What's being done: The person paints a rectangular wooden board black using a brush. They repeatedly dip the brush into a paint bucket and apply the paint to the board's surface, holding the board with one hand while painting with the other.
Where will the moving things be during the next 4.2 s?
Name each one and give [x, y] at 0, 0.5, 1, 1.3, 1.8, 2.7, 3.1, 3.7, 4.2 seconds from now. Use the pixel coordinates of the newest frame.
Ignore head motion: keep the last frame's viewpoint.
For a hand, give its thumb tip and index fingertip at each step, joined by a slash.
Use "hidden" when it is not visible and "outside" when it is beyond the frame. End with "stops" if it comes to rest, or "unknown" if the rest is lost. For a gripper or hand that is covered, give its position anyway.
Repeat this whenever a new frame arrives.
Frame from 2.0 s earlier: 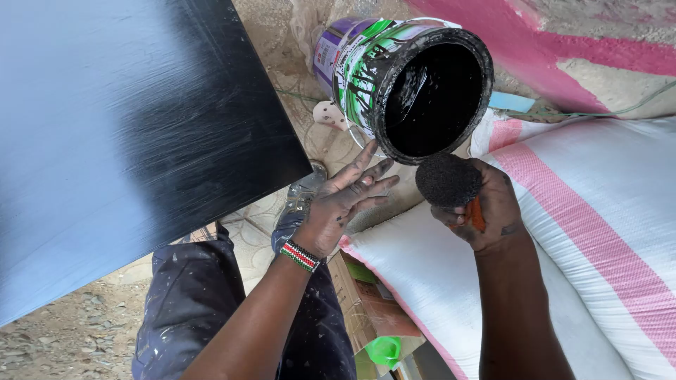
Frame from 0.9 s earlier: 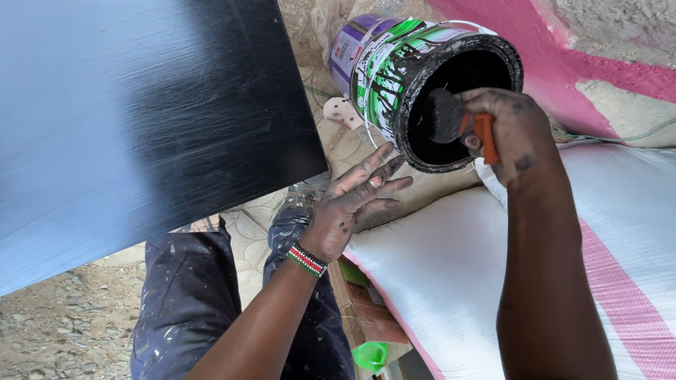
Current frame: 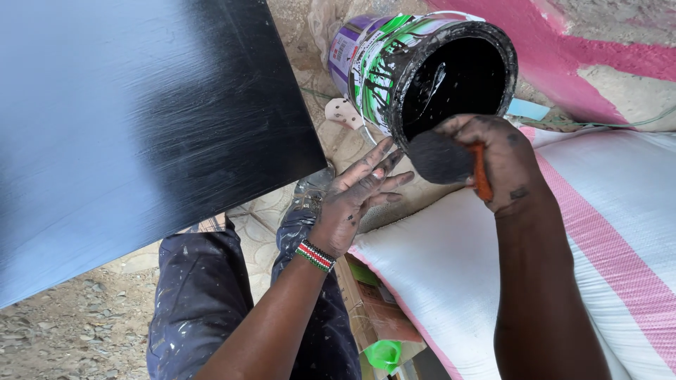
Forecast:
black wooden board with two round holes: [121, 100] [121, 100] [121, 100] [121, 100] [121, 100] [121, 100] [87, 83] [30, 96] [70, 112]
black-tipped orange sponge brush: [449, 160] [457, 140] [431, 170] [393, 196] [388, 209] [366, 213] [326, 83] [300, 100] [355, 214]
left hand: [379, 173]/[389, 139] [380, 175]/[387, 143] [331, 155]/[349, 124] [282, 90]/[253, 80] [284, 91]/[269, 60] [249, 75]/[248, 19] outside [192, 3]/outside [183, 8]/outside
right hand: [453, 131]/[440, 123] [475, 114]/[466, 119] [454, 179]/[445, 147] [422, 190]/[404, 179] [408, 212]/[395, 185] [379, 219]/[378, 194] [343, 70]/[334, 58] [313, 84]/[297, 66] [359, 207]/[348, 196]

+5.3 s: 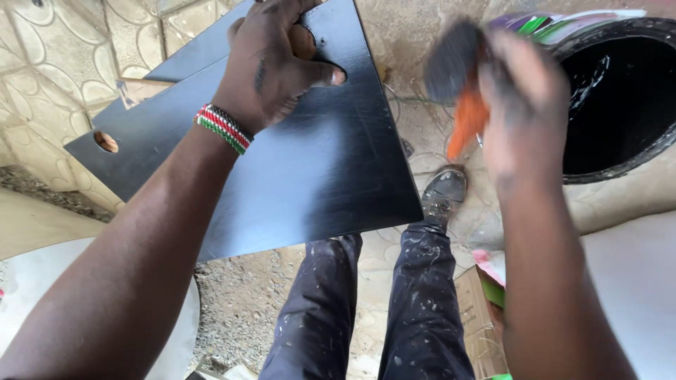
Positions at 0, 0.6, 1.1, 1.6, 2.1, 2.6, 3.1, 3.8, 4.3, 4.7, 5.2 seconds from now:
black wooden board with two round holes: [264, 142] [263, 138] [253, 143] [242, 139] [228, 150] [233, 150] [206, 152] [218, 146] [227, 138] [234, 152] [245, 151]
black-tipped orange sponge brush: [461, 79] [418, 110] [472, 220] [359, 7] [448, 258] [332, 260] [380, 211] [425, 236] [430, 10] [423, 163] [367, 283]
left hand: [339, 84]/[331, 0] [327, 77]/[264, 52] [323, 59]/[254, 55] [303, 34]/[271, 46] [294, 30]/[288, 37] [223, 66]/[200, 81] [274, 95]/[223, 40] [304, 106]/[258, 37] [318, 130]/[244, 20] [319, 137]/[250, 34] [268, 87]/[218, 57]
right hand: [486, 69]/[492, 27] [394, 72]/[397, 71] [480, 209]/[463, 202] [361, 45]/[373, 28] [451, 257]/[458, 244] [340, 241]/[339, 236] [384, 199]/[396, 197] [418, 236]/[426, 229] outside [440, 154]/[420, 143] [372, 267]/[354, 243]

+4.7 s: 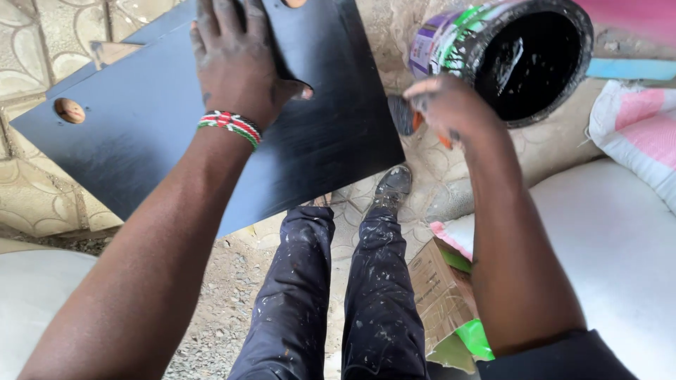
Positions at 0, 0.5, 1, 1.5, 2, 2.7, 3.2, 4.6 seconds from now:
black wooden board with two round holes: [227, 116] [237, 117] [228, 121] [245, 115] [217, 119] [219, 120] [239, 127] [235, 125]
black-tipped orange sponge brush: [408, 116] [362, 239] [302, 242] [390, 195] [491, 102] [431, 149] [387, 148] [378, 145]
left hand: [311, 101]/outside [264, 49]/[212, 17] [211, 53]/[159, 58] [104, 77]/[96, 131] [149, 203]/[183, 192] [236, 178]/[250, 204] [337, 112]/[315, 149] [338, 106]/[310, 150]
right hand: [423, 105]/[403, 101] [367, 221]/[345, 205] [304, 218]/[291, 217] [391, 175]/[367, 162] [518, 65]/[475, 76] [439, 140]/[435, 126] [401, 137]/[389, 128] [379, 152]/[386, 149]

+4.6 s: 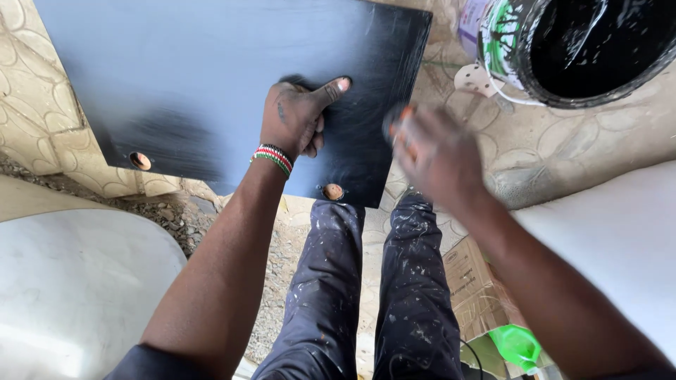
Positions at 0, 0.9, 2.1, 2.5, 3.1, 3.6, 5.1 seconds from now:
black wooden board with two round holes: [238, 95] [242, 83] [238, 88] [232, 94] [247, 106] [275, 86] [289, 62]
black-tipped orange sponge brush: [397, 122] [429, 44] [432, 79] outside [385, 221] [371, 188] [449, 156]
left hand: [350, 76]/[317, 125] [348, 85]/[319, 131] [350, 80]/[320, 127] [344, 73]/[310, 127] [289, 109]/[302, 154] [257, 164]/[284, 167] [169, 94]/[193, 129]
right hand: [398, 130]/[406, 128] [437, 23]/[426, 21] [448, 58]/[443, 67] outside [385, 224]/[384, 212] [379, 180]/[380, 166] [477, 147]/[478, 135]

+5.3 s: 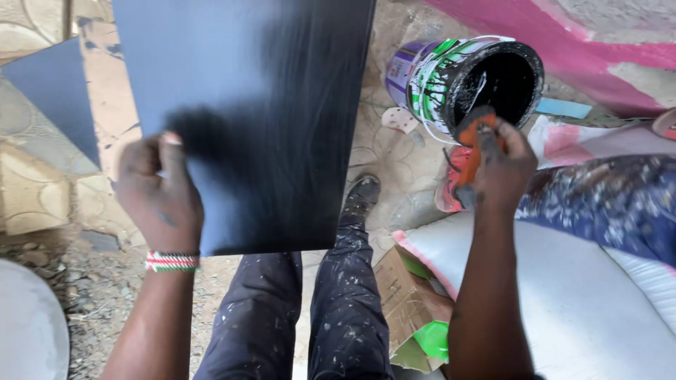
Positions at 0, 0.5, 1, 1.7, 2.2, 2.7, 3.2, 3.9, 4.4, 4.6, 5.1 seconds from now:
black wooden board with two round holes: [254, 95] [240, 104] [240, 104] [240, 104] [244, 100] [253, 109] [257, 123] [246, 92] [244, 84] [251, 80] [253, 119]
black-tipped orange sponge brush: [475, 132] [462, 106] [471, 99] [473, 123] [378, 157] [341, 255] [348, 166] [354, 165] outside outside [347, 219]
left hand: [170, 138]/[179, 151] [388, 179]/[386, 178] [451, 127]/[437, 106] [435, 119]/[434, 110] [320, 112]/[312, 143] [323, 95]/[309, 144] [314, 95]/[306, 151] [311, 92]/[306, 151] [310, 86]/[298, 153] [313, 82]/[303, 151] [303, 68]/[308, 134]
right hand: [483, 131]/[488, 120] [469, 92]/[461, 82] [479, 86]/[470, 89] [473, 107]/[466, 117] [388, 154]/[380, 140] [349, 248]/[340, 244] [359, 166]/[353, 161] [357, 153]/[354, 147] outside outside [355, 210]/[345, 205]

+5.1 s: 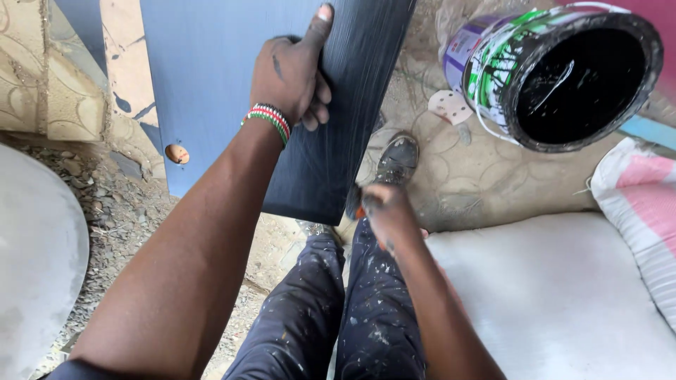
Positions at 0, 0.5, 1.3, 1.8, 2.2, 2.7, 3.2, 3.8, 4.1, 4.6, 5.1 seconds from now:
black wooden board with two round holes: [269, 63] [257, 49] [254, 52] [253, 57] [255, 45] [264, 17] [266, 13] [274, 19] [264, 26] [266, 17] [252, 31]
black-tipped orange sponge brush: [357, 205] outside [322, 236] [304, 257] [332, 252] [394, 186] outside outside [425, 22] [420, 65] [383, 178]
left hand: [330, 3]/[322, 90] [318, 16]/[305, 97] [319, 7]/[307, 85] [306, 15]/[299, 94] [316, 82]/[304, 130] [300, 83]/[303, 94] [328, 67]/[286, 58] [329, 91]/[286, 58] [332, 96]/[284, 58] [326, 61]/[294, 55] [242, 38]/[133, 17]
right hand: [368, 197]/[359, 189] outside [325, 241]/[326, 234] [307, 259]/[313, 247] [333, 257]/[343, 250] [409, 186]/[419, 167] outside outside [439, 12]/outside [454, 60]/[414, 49] [374, 159]/[362, 161]

